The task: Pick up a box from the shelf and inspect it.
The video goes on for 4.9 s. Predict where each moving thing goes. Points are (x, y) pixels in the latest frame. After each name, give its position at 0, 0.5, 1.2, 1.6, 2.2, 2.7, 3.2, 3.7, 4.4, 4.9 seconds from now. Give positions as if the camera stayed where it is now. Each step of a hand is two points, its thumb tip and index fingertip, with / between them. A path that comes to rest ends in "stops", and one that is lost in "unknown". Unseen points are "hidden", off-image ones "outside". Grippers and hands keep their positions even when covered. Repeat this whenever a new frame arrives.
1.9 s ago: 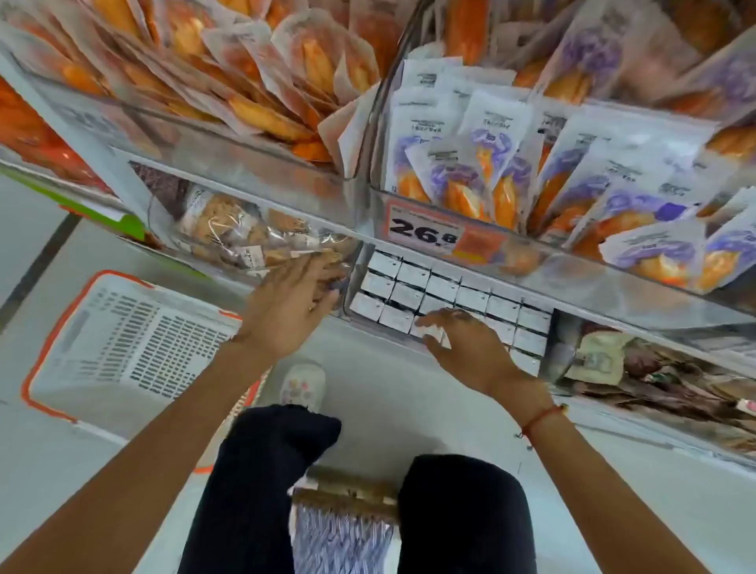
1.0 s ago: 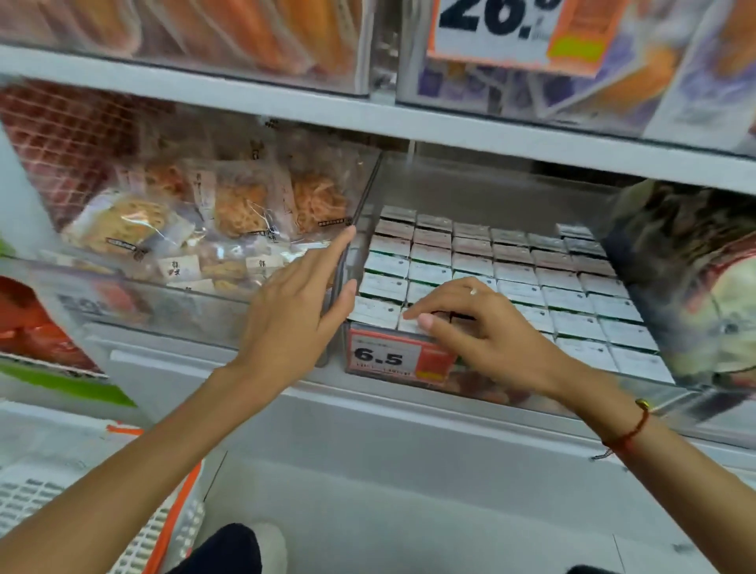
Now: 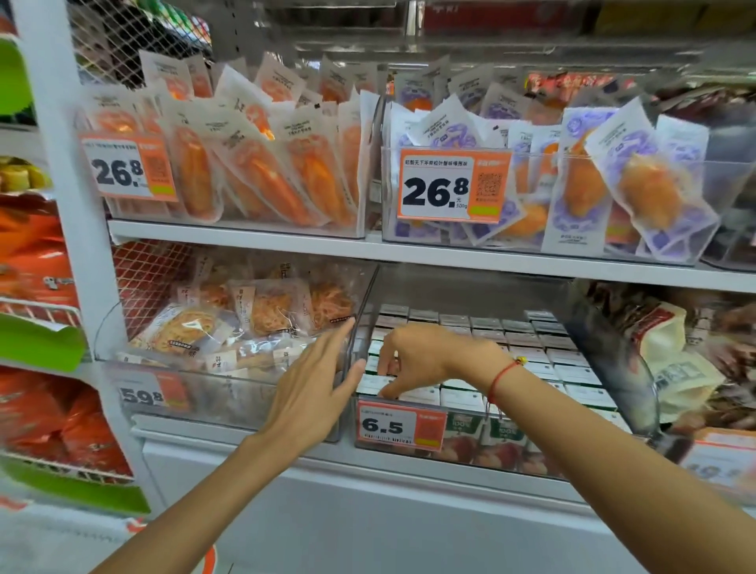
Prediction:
small green and white apple juice carton: (376, 386) (398, 350) (406, 376) (406, 414) (400, 446) (402, 455) (396, 478) (408, 471) (435, 478) (402, 474)
left hand: (363, 358)/(354, 313) (398, 358)/(392, 322) (402, 374)/(404, 359) (397, 403)/(410, 399) (390, 431)/(404, 414) (391, 440)/(403, 428) (402, 469)/(400, 434) (404, 461)/(416, 441) (436, 518)/(425, 441) (389, 453)/(373, 406)
right hand: (375, 394)/(382, 370) (399, 323)/(400, 311) (416, 342)/(390, 343) (428, 391)/(412, 372) (422, 403)/(398, 408) (430, 493)/(409, 440) (404, 483)/(403, 453) (408, 481)/(414, 437) (459, 485)/(442, 434) (435, 500)/(422, 427)

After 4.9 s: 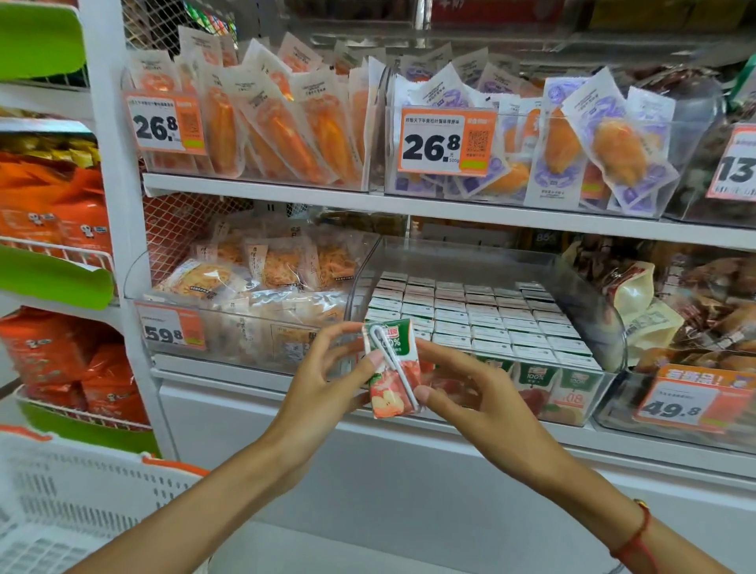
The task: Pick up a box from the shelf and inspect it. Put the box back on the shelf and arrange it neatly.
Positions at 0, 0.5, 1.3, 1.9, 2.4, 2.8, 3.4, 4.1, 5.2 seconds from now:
small green and white apple juice carton: (392, 368) (398, 378) (397, 349) (391, 367) (407, 318) (376, 306) (378, 319) (375, 330) (375, 330)
small green and white apple juice carton: (382, 315) (382, 315) (382, 315) (382, 315) (382, 315) (382, 315) (382, 315) (382, 315) (391, 275)
left hand: (382, 354)/(370, 321) (381, 360)/(391, 362) (374, 351)/(365, 324) (376, 357)/(382, 348) (399, 315)/(393, 274) (376, 310)/(388, 272) (383, 321)/(395, 297) (323, 332)/(326, 309) (323, 344)/(325, 302)
right hand: (420, 390)/(411, 336) (424, 359)/(407, 368) (407, 371)/(410, 328) (415, 416)/(413, 347) (436, 327)/(432, 297) (444, 346)/(439, 329) (443, 358)/(440, 329) (417, 319)/(412, 310) (401, 268)/(401, 245)

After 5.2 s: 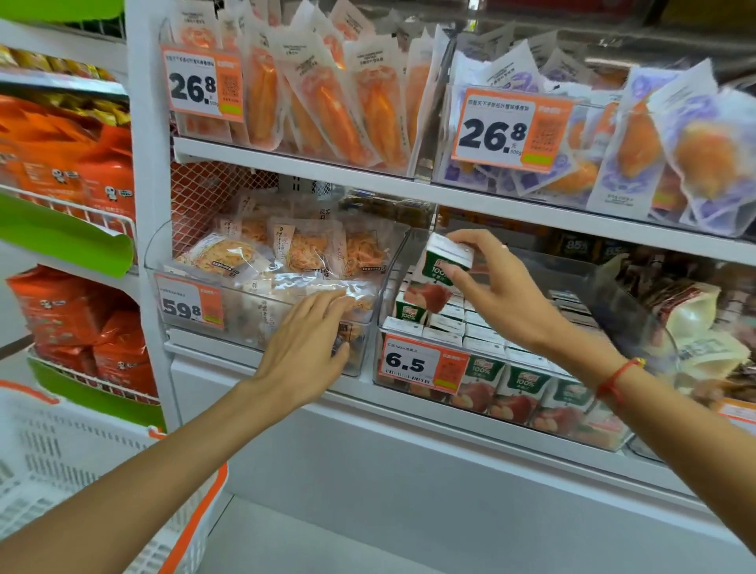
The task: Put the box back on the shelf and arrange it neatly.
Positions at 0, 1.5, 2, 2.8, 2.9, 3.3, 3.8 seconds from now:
small green and white apple juice carton: (437, 272) (413, 411) (424, 418) (409, 396) (404, 399) (422, 411) (412, 405)
left hand: (349, 337)/(355, 292) (408, 399)/(408, 385) (419, 402)/(419, 388) (417, 379)/(415, 378) (414, 383)/(409, 375) (423, 392)/(403, 363) (418, 395)/(407, 377)
right hand: (445, 265)/(445, 239) (430, 433)/(423, 390) (443, 408)/(434, 396) (404, 435)/(422, 393) (403, 426)/(415, 399) (428, 424)/(408, 392) (408, 425)/(428, 382)

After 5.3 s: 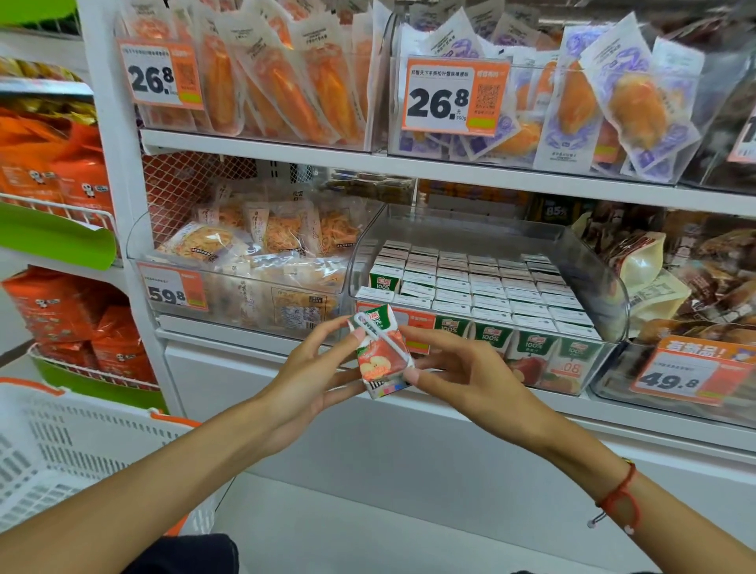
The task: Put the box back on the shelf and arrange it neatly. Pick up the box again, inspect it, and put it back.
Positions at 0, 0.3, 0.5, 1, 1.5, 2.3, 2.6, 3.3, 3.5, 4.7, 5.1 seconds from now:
small green and white apple juice carton: (382, 350) (396, 352) (394, 354) (405, 344) (391, 338) (386, 263) (387, 278) (383, 283) stops
small green and white apple juice carton: (385, 277) (385, 277) (385, 277) (385, 277) (385, 277) (385, 277) (385, 277) (385, 277) (385, 277) (401, 232) (424, 320)
left hand: (367, 328)/(366, 315) (375, 333)/(389, 352) (376, 334)/(383, 349) (393, 339)/(386, 300) (380, 336)/(396, 351) (383, 259)/(404, 229) (384, 280)/(408, 264) (385, 239)/(390, 219) (362, 284)/(348, 250) (356, 282)/(352, 259) (410, 311)/(420, 296)
right hand: (402, 374)/(393, 326) (421, 335)/(406, 343) (419, 339)/(404, 343) (403, 352)/(398, 336) (411, 346)/(403, 317) (458, 314)/(457, 295) (456, 314)/(456, 294) (456, 310)/(454, 298) (434, 271)/(433, 263) (400, 224)/(409, 210) (427, 271)/(428, 271)

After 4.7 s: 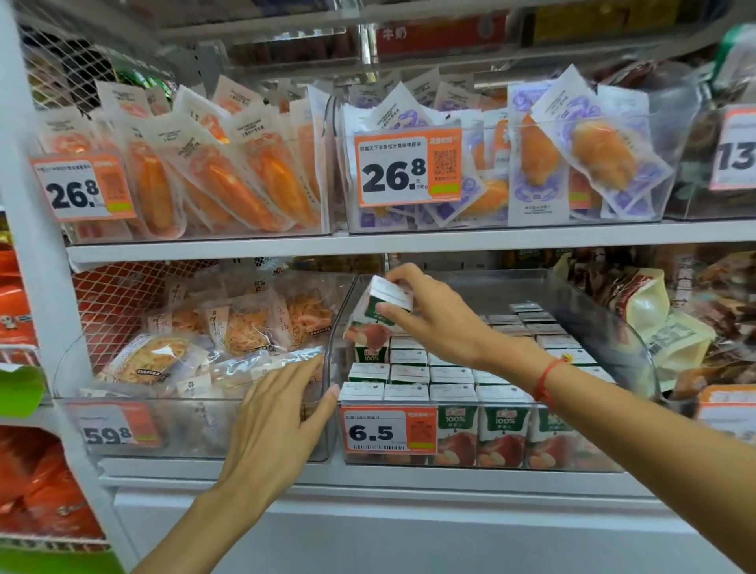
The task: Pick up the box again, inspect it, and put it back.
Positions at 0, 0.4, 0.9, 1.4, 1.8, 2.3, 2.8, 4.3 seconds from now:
small green and white apple juice carton: (378, 312) (427, 433) (422, 500) (422, 516) (426, 522) (420, 524) (428, 534) (428, 497)
left hand: (336, 383)/(327, 351) (407, 425)/(415, 398) (412, 503)/(406, 479) (404, 504)/(414, 487) (408, 504)/(418, 481) (403, 504)/(408, 491) (429, 520)/(421, 492) (413, 536)/(408, 480)
right hand: (376, 305)/(382, 286) (419, 374)/(419, 367) (440, 455)/(420, 476) (437, 542)/(411, 482) outside/(421, 485) (443, 504)/(427, 495) (438, 497)/(428, 496) (455, 537)/(438, 471)

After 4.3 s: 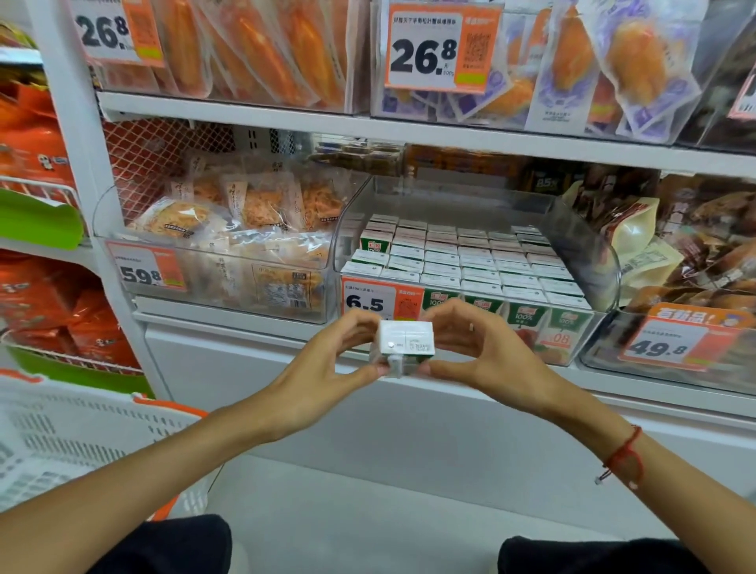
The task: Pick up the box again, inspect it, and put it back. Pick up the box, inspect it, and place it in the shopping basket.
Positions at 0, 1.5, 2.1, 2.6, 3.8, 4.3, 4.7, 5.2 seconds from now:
small green and white apple juice carton: (404, 344) (385, 334) (389, 324) (381, 311) (377, 219) (369, 222) (373, 244) (371, 249)
left hand: (388, 368)/(391, 330) (384, 329)/(378, 305) (358, 293)/(372, 312) (383, 325)/(365, 285) (339, 268)/(330, 232) stops
right hand: (419, 369)/(415, 327) (411, 330)/(392, 332) (406, 349)/(400, 302) (375, 343)/(384, 276) (381, 217)/(384, 187) (369, 223)/(365, 194) (376, 247)/(373, 239) (377, 235)/(374, 230)

